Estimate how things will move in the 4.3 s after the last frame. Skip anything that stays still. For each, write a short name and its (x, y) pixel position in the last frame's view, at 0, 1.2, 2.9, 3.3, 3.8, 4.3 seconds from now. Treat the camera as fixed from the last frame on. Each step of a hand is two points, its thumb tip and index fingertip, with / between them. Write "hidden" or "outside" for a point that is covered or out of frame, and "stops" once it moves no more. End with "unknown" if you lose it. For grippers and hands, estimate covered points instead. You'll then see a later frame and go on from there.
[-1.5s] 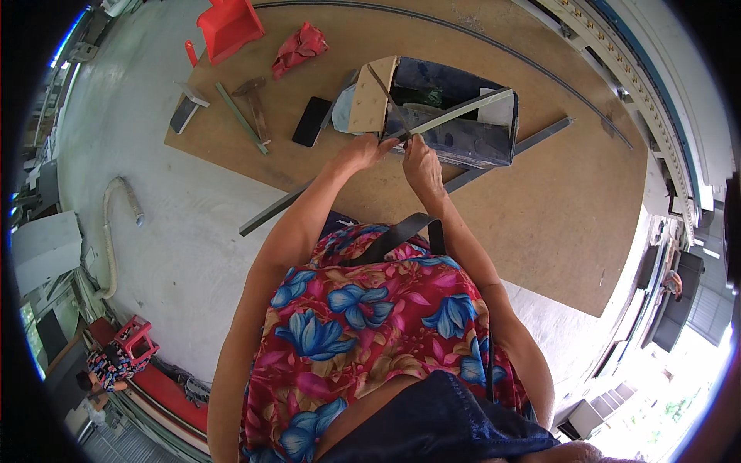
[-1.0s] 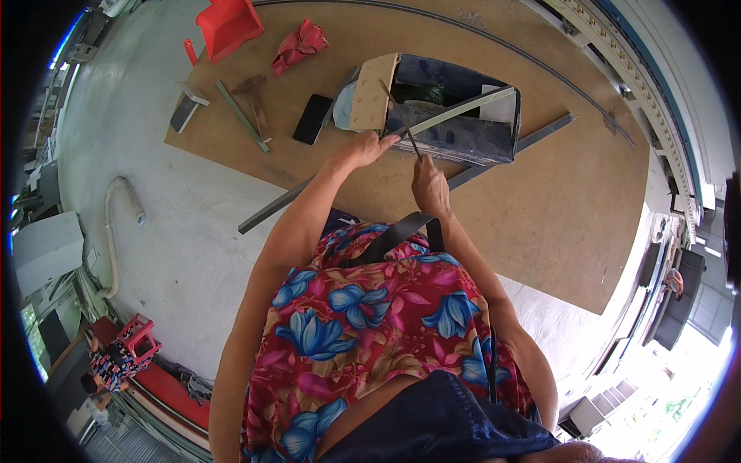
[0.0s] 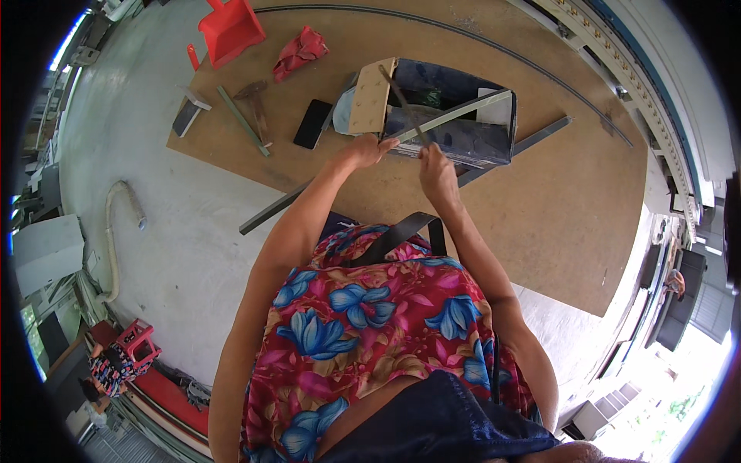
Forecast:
flat metal hand file: (403, 103) (394, 114) (392, 115) (396, 124) (391, 108) (385, 105)
right hand: (423, 154)/(426, 156) (412, 156)/(416, 159) (413, 164)/(414, 161) (414, 172)/(417, 169) (412, 158)/(414, 157) (408, 158)/(410, 152)

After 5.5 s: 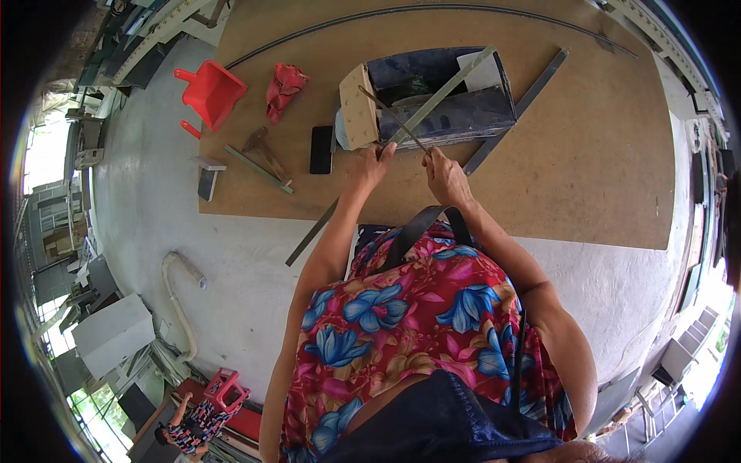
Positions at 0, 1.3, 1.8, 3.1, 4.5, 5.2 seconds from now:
flat metal hand file: (394, 119) (388, 119) (377, 108) (395, 125) stops
right hand: (426, 161)/(430, 159) (426, 156)/(429, 157) (415, 147)/(419, 147) (429, 163)/(433, 163) (431, 165)/(431, 160) (438, 166)/(436, 161)

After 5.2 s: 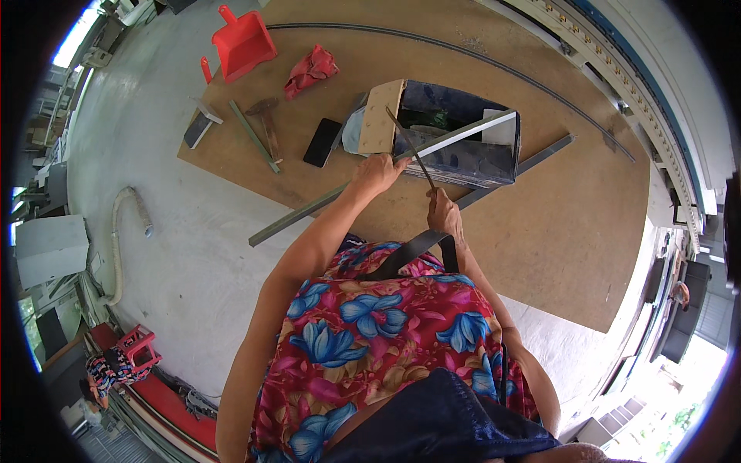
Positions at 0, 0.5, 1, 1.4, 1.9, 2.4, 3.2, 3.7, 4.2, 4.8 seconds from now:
flat metal hand file: (410, 146) (411, 145) (401, 134) (407, 141) (409, 141) (410, 138) (391, 109) (404, 114) (394, 117) (417, 139)
right hand: (433, 199)/(432, 194) (433, 200)/(433, 195) (431, 177)/(433, 182) (430, 190)/(432, 191) (430, 191)/(431, 186) (429, 196)/(435, 166) (421, 175)/(417, 141) (431, 179)/(430, 146) (422, 172)/(418, 142) (439, 206)/(439, 171)

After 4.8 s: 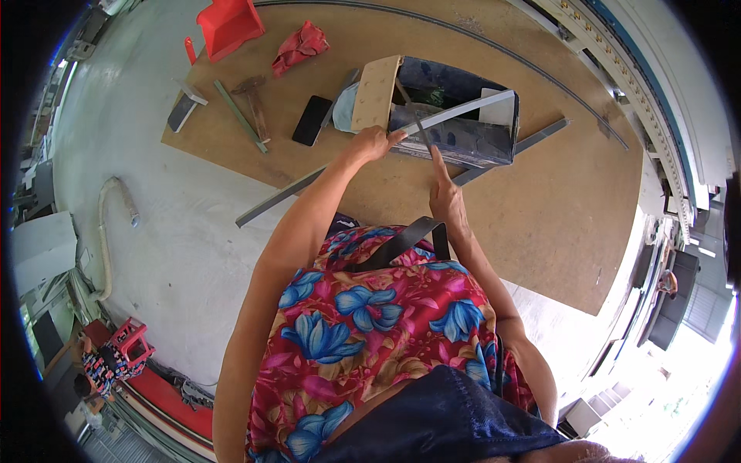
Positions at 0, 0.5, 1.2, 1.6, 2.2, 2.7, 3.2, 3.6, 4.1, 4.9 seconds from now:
flat metal hand file: (415, 116) (395, 97) (390, 94) (391, 94) (394, 107) (396, 95) (399, 96) (399, 97) (401, 101) (403, 111)
right hand: (437, 186)/(437, 149) (423, 159)/(418, 127) (416, 160)/(414, 126) (415, 159)/(414, 125) (422, 172)/(423, 140) (422, 163)/(421, 129) (424, 162)/(423, 129) (423, 164)/(422, 130) (425, 166)/(424, 134) (428, 170)/(426, 135)

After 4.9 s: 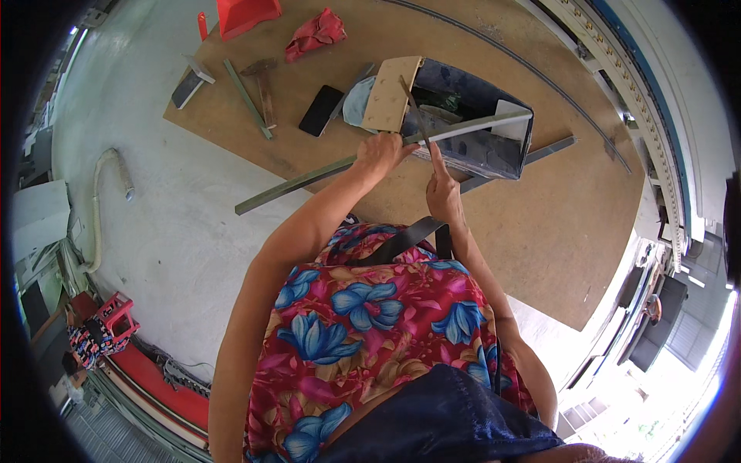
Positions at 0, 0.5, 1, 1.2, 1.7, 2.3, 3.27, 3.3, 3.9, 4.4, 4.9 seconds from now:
long grey-green metal bar: (403, 142) (403, 138) (402, 141) (401, 143) (402, 140) (402, 140) (400, 141) (399, 141) (394, 145) (371, 133) (361, 133)
flat metal hand file: (417, 112) (416, 114) (401, 95) (416, 118) (416, 117) (406, 98) (463, 126) (462, 127) (445, 135) (474, 124) (460, 99)
left hand: (416, 147)/(392, 145) (417, 148)/(391, 149) (419, 149)/(395, 150) (412, 148)/(392, 148) (416, 149)/(393, 147) (413, 146)/(394, 144) (417, 146)/(391, 145) (415, 146)/(389, 145) (409, 146)/(383, 142) (376, 139)/(352, 145) (377, 140)/(351, 142)
right hand: (435, 175)/(437, 139) (440, 179)/(443, 145) (426, 160)/(426, 126) (434, 176)/(435, 143) (434, 178)/(436, 145) (429, 166)/(429, 133) (460, 193)/(474, 163) (460, 192)/(474, 164) (452, 197)/(452, 185) (470, 179)/(471, 169) (461, 156)/(471, 134)

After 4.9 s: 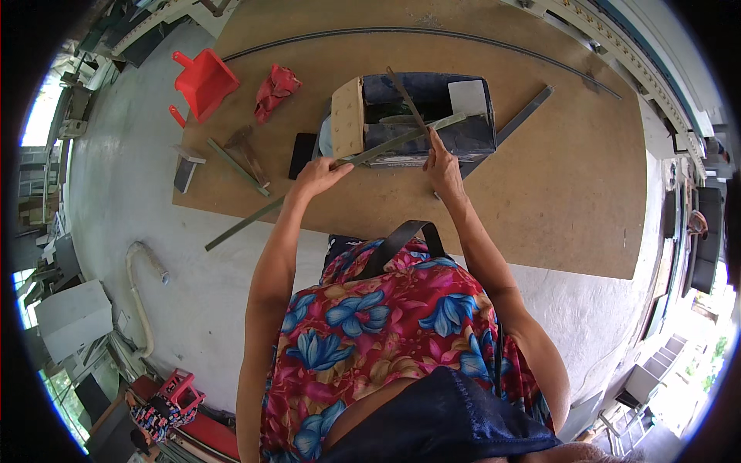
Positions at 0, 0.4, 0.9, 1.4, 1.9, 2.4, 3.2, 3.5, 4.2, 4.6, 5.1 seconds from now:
long grey-green metal bar: (336, 166) (320, 175) (325, 199) (342, 197) (328, 193) (323, 192) (325, 190) (324, 193) (340, 197) (332, 200) (329, 201)
flat metal hand file: (409, 101) (411, 106) (389, 115) (389, 119) (389, 119) (383, 121) (389, 127) (381, 120) (386, 129) (397, 114) (387, 122)
left hand: (350, 167)/(331, 176) (381, 158)/(360, 153) (374, 178)/(353, 175) (378, 170)/(366, 181) (381, 155)/(361, 166) (382, 155)/(356, 169) (382, 156)/(357, 167) (378, 155)/(354, 169) (384, 167)/(368, 174) (388, 163)/(372, 169) (388, 160)/(365, 169)
right hand: (431, 153)/(433, 128) (433, 156)/(432, 135) (424, 165)/(419, 140) (419, 164)/(416, 140) (418, 174)/(415, 144) (414, 170)/(406, 141) (420, 179)/(414, 152) (411, 166)/(402, 140) (421, 181)/(413, 154) (423, 174)/(419, 144) (420, 179)/(412, 149)

